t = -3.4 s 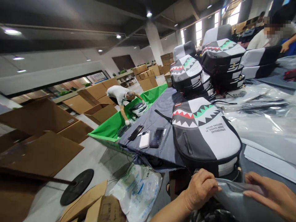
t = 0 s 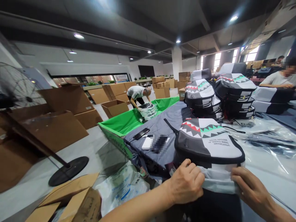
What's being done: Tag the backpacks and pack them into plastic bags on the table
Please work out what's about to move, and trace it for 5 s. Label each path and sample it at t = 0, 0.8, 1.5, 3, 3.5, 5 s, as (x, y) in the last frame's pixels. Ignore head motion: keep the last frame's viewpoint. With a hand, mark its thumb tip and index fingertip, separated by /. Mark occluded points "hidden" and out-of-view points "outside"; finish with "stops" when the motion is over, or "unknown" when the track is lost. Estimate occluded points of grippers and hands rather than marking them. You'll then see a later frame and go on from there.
black and white shark-mouth backpack: (209, 147) (204, 146) (204, 151) (201, 148) (203, 148) (201, 151)
translucent white handle wrap: (217, 181) (214, 183) (212, 195) (209, 192) (211, 189) (209, 200)
left hand: (202, 178)/(196, 178) (197, 183)/(197, 189) (204, 192)/(198, 188) (198, 200)/(190, 188) (197, 184)/(196, 188) (188, 204)/(190, 202)
right hand: (236, 178)/(228, 179) (232, 184)/(226, 184) (225, 192)/(223, 191) (221, 181)/(225, 187) (233, 209)/(221, 198) (232, 202)/(224, 202)

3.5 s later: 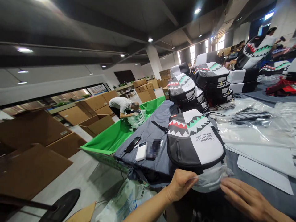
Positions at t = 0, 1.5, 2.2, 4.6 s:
translucent white handle wrap: (210, 179) (212, 190) (220, 186) (231, 167)
left hand: (197, 180)/(197, 183) (194, 201)/(196, 197) (217, 188)/(207, 199) (228, 174)/(228, 179)
right hand: (233, 192)/(221, 185) (232, 184)/(225, 187) (227, 167)/(224, 174) outside

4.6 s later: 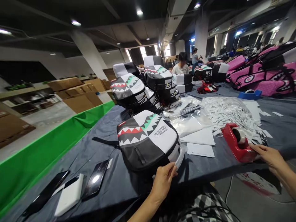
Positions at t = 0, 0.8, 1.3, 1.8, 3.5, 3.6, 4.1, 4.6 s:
black and white shark-mouth backpack: (148, 143) (152, 143) (154, 142) (153, 142) (155, 147) (148, 157) (138, 161) (128, 161)
translucent white handle wrap: (180, 157) (180, 158) (181, 157) (180, 158) (176, 162) (179, 182) (164, 190) (136, 213)
left hand: (178, 165)/(180, 169) (187, 177)/(179, 174) (179, 166)/(180, 171) (179, 168)/(176, 160) (168, 188)/(172, 177) (154, 213)/(163, 208) (141, 207)/(148, 205) outside/(120, 213)
right hand: (248, 140)/(248, 148) (187, 168)/(189, 174) (178, 167)/(177, 170) (182, 169)/(185, 175) (167, 186)/(164, 182) (160, 197)/(156, 201) (166, 215)/(151, 216) (158, 192)/(148, 196)

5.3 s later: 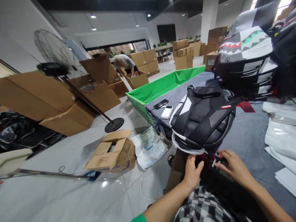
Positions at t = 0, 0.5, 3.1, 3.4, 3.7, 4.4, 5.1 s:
bunch of red and black hang tags: (219, 163) (228, 181) (212, 179) (218, 183) (207, 167) (202, 167) hidden
small translucent plastic sleeve: hidden hidden (242, 195) (229, 172) (221, 174) (222, 179) (204, 169)
left hand: (203, 165)/(200, 156) (206, 158)/(216, 166) (212, 161)/(213, 170) (220, 175)/(219, 176) (215, 171)/(215, 174) (202, 154)/(199, 152) (203, 155)/(202, 154)
right hand: (218, 164)/(220, 160) (227, 178)/(224, 176) (233, 178)/(247, 187) (213, 149)/(218, 158) (209, 157)/(214, 158) (215, 149)/(214, 150) (205, 161)/(203, 157)

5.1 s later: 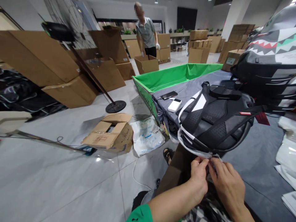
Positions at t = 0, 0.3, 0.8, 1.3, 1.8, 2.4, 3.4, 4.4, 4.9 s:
black and white shark-mouth backpack: (216, 120) (216, 120) (216, 120) (216, 120) (216, 120) (216, 120) (210, 124) (215, 124) (216, 124)
small translucent plastic sleeve: (209, 173) (212, 171) (216, 170) (213, 173) (217, 179) (217, 177) (222, 186) (220, 178) (217, 182)
left hand: (210, 159)/(207, 157) (212, 162)/(206, 157) (213, 160)/(207, 157) (216, 161)/(217, 167) (215, 164)/(215, 160) (222, 164)/(217, 156) (224, 166)/(214, 160) (225, 166)/(218, 159) (222, 162)/(215, 162)
right hand: (213, 166)/(210, 161) (217, 167)/(214, 162) (217, 158)/(218, 159) (217, 164)/(213, 161) (218, 160)/(218, 164) (221, 159)/(218, 161) unknown

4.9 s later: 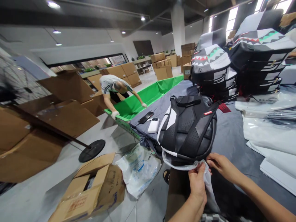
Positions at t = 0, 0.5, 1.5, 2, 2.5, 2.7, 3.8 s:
black and white shark-mouth backpack: (189, 129) (189, 130) (204, 131) (209, 132) (199, 127) (200, 126) (208, 133)

